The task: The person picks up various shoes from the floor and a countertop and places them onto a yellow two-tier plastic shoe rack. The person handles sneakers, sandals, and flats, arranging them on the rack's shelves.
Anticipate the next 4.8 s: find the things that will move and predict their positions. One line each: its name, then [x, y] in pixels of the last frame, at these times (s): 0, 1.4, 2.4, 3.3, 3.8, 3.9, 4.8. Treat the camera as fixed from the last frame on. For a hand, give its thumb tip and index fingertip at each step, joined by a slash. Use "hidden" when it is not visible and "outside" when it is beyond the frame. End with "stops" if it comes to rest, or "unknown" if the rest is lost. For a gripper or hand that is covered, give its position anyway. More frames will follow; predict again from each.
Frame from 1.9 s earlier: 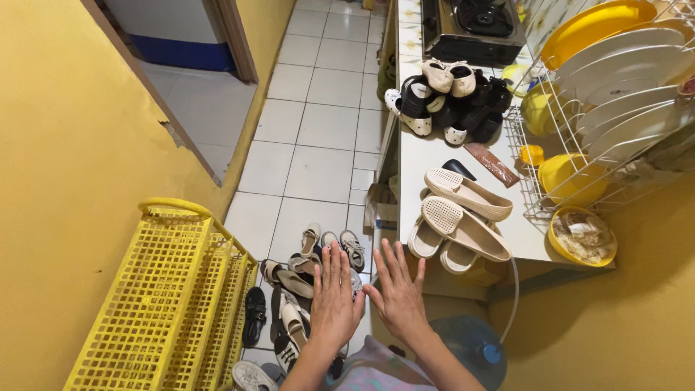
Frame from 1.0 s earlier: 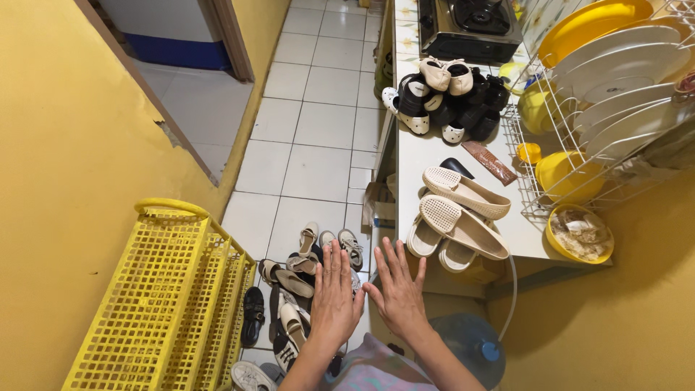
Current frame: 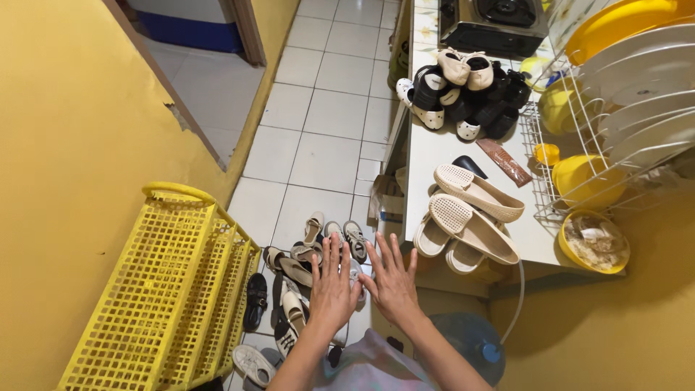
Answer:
white sneaker with black stripes: [333, 234] [333, 234] [326, 236] [279, 238] [189, 271] [172, 277] [137, 255]
white sneaker with black stripes: [355, 240] [355, 240] [344, 234] [308, 229] [221, 242] [202, 246] [159, 226]
left hand: [360, 280]/[344, 241] [335, 268]/[336, 256] [338, 255]/[340, 254] [305, 263]/[303, 252] [235, 284]/[227, 273] [221, 287]/[213, 277] [195, 254]/[162, 251]
right hand: [359, 276]/[369, 241] [347, 273]/[346, 259] [349, 250]/[347, 247] [325, 250]/[317, 241] [252, 255]/[240, 250] [238, 255]/[222, 252] [186, 237]/[178, 223]

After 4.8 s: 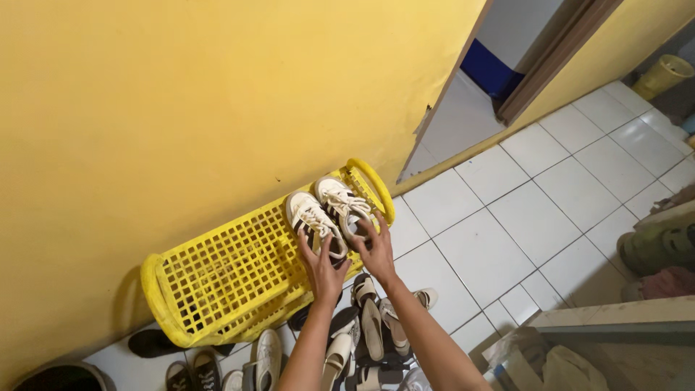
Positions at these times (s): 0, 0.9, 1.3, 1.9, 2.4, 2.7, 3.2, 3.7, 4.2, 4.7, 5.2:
white sneaker with black stripes: [315, 224] [323, 216] [325, 214] [330, 209] stops
white sneaker with black stripes: [346, 209] [352, 202] [353, 200] [359, 193] stops
white and pink sneaker: outside outside outside outside outside outside outside outside outside outside [382, 386]
white and pink sneaker: [416, 381] [416, 381] [416, 381] [416, 381] [416, 381] [416, 381] [416, 381] [416, 381] [416, 381] [416, 381] outside
left hand: [348, 263]/[330, 236] [347, 240]/[326, 222] [355, 253]/[353, 239] [355, 280]/[359, 241] [386, 329]/[392, 293] [412, 386]/[420, 338] outside outside outside/[369, 384] outside/[361, 376] outside/[380, 380]
right hand: [355, 239]/[361, 221] [363, 233]/[366, 224] [364, 239]/[369, 215] [363, 267]/[374, 236] [389, 321]/[412, 293] [416, 369]/[440, 342] outside outside outside outside outside

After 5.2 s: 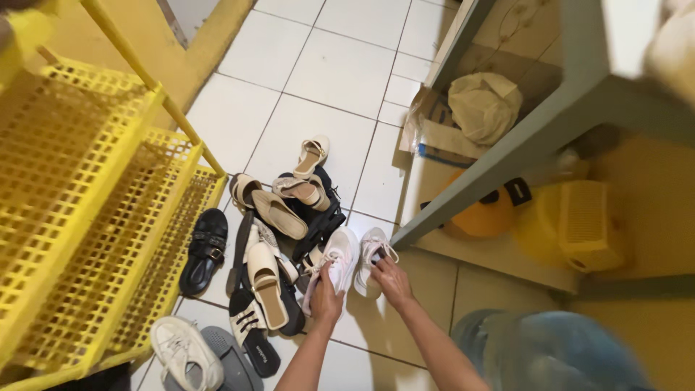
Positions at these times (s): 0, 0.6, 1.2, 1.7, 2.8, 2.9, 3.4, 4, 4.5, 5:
white and pink sneaker: [335, 264] [331, 253] [256, 249] outside outside outside outside outside outside outside
white and pink sneaker: [372, 260] [442, 267] hidden hidden outside outside outside outside outside outside
left hand: [342, 292]/[327, 260] [339, 294]/[364, 268] [432, 308]/[328, 262] [127, 262]/[81, 222] outside outside outside outside outside outside
right hand: [374, 275]/[371, 270] [439, 300]/[412, 271] unknown

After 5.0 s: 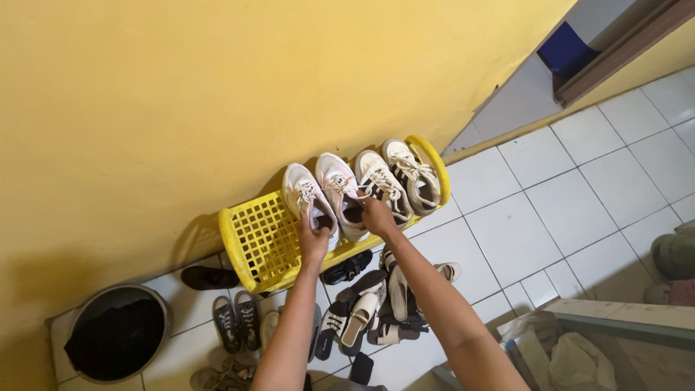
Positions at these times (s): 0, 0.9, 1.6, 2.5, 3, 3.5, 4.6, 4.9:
white and pink sneaker: [309, 202] [311, 194] [313, 180] stops
left hand: [326, 229]/[299, 209] [341, 247]/[322, 218] [368, 337]/[366, 282] outside/[466, 390] outside outside outside outside
right hand: [368, 211]/[357, 191] [345, 237]/[356, 210] [365, 322]/[393, 286] outside outside outside outside outside

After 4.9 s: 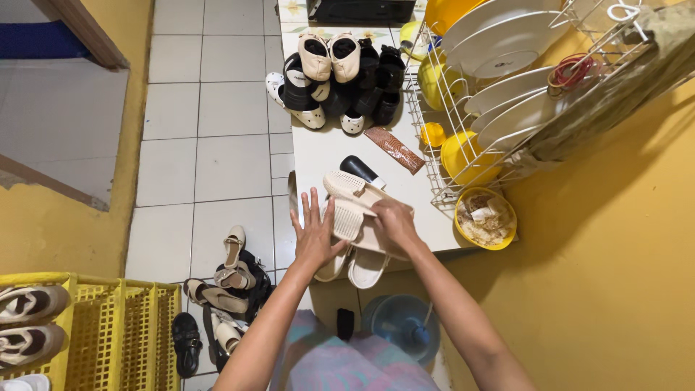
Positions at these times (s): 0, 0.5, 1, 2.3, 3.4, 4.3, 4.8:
beige perforated loafer: [367, 230] [369, 203] [357, 220] [352, 215] [352, 190] stops
beige perforated loafer: [365, 197] [369, 177] [353, 197] [351, 193] [359, 184] stops
left hand: [348, 244]/[331, 196] [348, 239]/[321, 187] [350, 234]/[320, 183] [342, 216]/[319, 166] [363, 124]/[355, 87] [367, 109]/[361, 85] [352, 86]/[332, 70]
right hand: [376, 219]/[368, 215] [386, 199]/[380, 194] [360, 213]/[357, 193] [353, 210]/[351, 183] [376, 95]/[382, 70] [367, 92]/[375, 73] [356, 87]/[373, 80]

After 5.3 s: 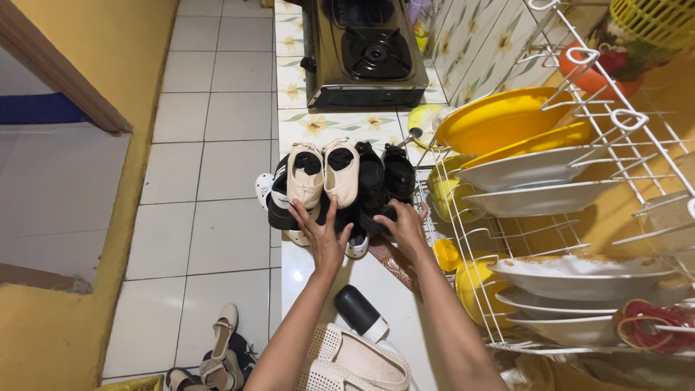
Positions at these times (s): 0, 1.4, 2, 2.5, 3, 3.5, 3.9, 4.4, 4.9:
cream ballet flat with bow: [304, 176] [304, 176] [304, 176] [304, 176] [305, 170] [309, 166] [307, 177] [262, 243] [167, 378]
cream ballet flat with bow: [341, 173] [337, 175] [339, 178] [339, 178] [339, 178] [339, 178] [338, 187] [293, 253] outside
left hand: [351, 225]/[336, 197] [346, 235]/[345, 199] [381, 239]/[394, 211] [350, 231]/[341, 205] [337, 230]/[329, 215] [337, 227]/[328, 213] [341, 245]/[329, 229] [303, 335]/[282, 311] outside
right hand: [374, 218]/[386, 205] [385, 240]/[385, 214] [403, 231]/[403, 213] [377, 228]/[386, 210] [374, 239]/[381, 215] [368, 233]/[381, 211] [340, 253]/[341, 206] [309, 333]/[286, 297] outside

